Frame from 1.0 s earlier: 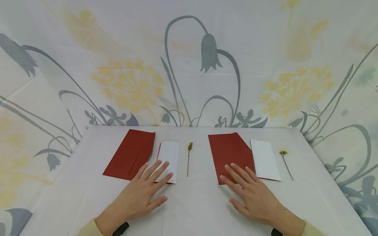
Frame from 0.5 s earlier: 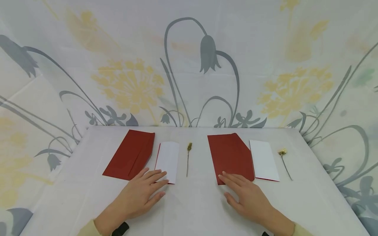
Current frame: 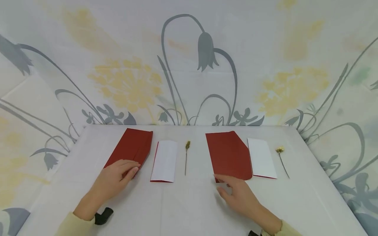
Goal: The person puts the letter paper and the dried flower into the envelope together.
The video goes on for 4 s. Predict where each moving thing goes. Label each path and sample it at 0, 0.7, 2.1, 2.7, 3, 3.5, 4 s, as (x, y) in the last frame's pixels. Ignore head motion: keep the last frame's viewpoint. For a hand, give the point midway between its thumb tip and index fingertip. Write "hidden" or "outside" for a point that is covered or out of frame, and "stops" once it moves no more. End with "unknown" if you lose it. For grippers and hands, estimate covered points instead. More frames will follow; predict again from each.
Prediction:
red envelope: (129, 152) (131, 153) (136, 154) (136, 154) (140, 155) (138, 154) (134, 154)
left hand: (141, 168) (133, 160) (137, 164) (138, 164) (143, 165) (141, 164) (135, 164)
right hand: (218, 182) (197, 173) (173, 158) (172, 155) (168, 155) (146, 160) (139, 159)

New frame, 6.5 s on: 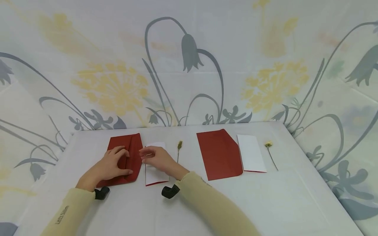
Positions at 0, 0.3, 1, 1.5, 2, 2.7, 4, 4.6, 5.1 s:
folded white letter paper: (156, 163) (156, 163) (156, 163) (155, 164) (159, 157) (163, 153) (143, 158) (142, 157) (138, 157)
right hand: (143, 156) (158, 153) (162, 155) (162, 154) (167, 150) (172, 147) (152, 151) (151, 151) (148, 151)

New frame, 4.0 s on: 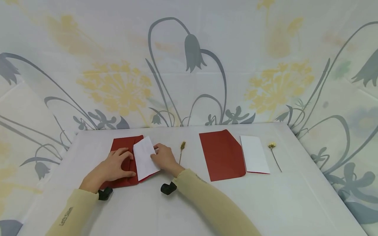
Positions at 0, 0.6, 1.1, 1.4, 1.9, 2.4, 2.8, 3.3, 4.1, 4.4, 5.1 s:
folded white letter paper: (146, 158) (144, 157) (141, 157) (140, 158) (138, 158) (137, 158) (137, 159) (135, 159) (132, 155) stops
right hand: (155, 151) (153, 151) (150, 151) (148, 151) (145, 148) (144, 152) (144, 154) (143, 155) (136, 154) stops

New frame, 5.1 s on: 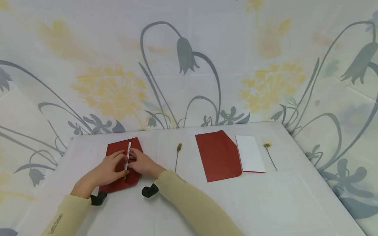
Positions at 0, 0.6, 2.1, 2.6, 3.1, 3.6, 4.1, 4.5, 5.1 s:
right hand: (131, 156) (131, 156) (157, 150) (179, 148) (182, 152) (180, 155) (176, 153) stops

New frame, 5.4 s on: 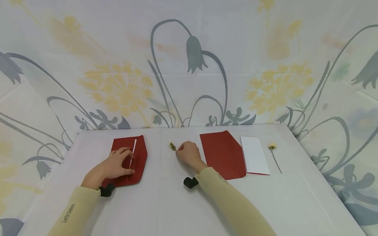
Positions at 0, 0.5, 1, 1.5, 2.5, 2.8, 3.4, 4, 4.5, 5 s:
dried flower with a narrow yellow-green bud: (179, 154) (178, 153) (175, 153) (162, 154) (145, 149) (144, 151) (141, 153) (137, 156) (138, 155) (141, 154)
right hand: (180, 152) (178, 152) (175, 152) (162, 150) (147, 145) (146, 146) (140, 154) (138, 155) (139, 153) (146, 144)

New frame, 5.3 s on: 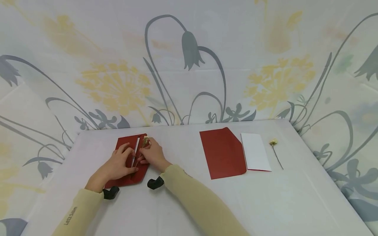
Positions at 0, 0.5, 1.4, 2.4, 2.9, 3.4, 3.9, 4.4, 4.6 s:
dried flower with a narrow yellow-green bud: (141, 152) (143, 151) (137, 154) (137, 152) (136, 153) (134, 153) (134, 151) (134, 148) (134, 148)
right hand: (143, 145) (149, 139) (141, 149) (143, 146) (141, 147) stops

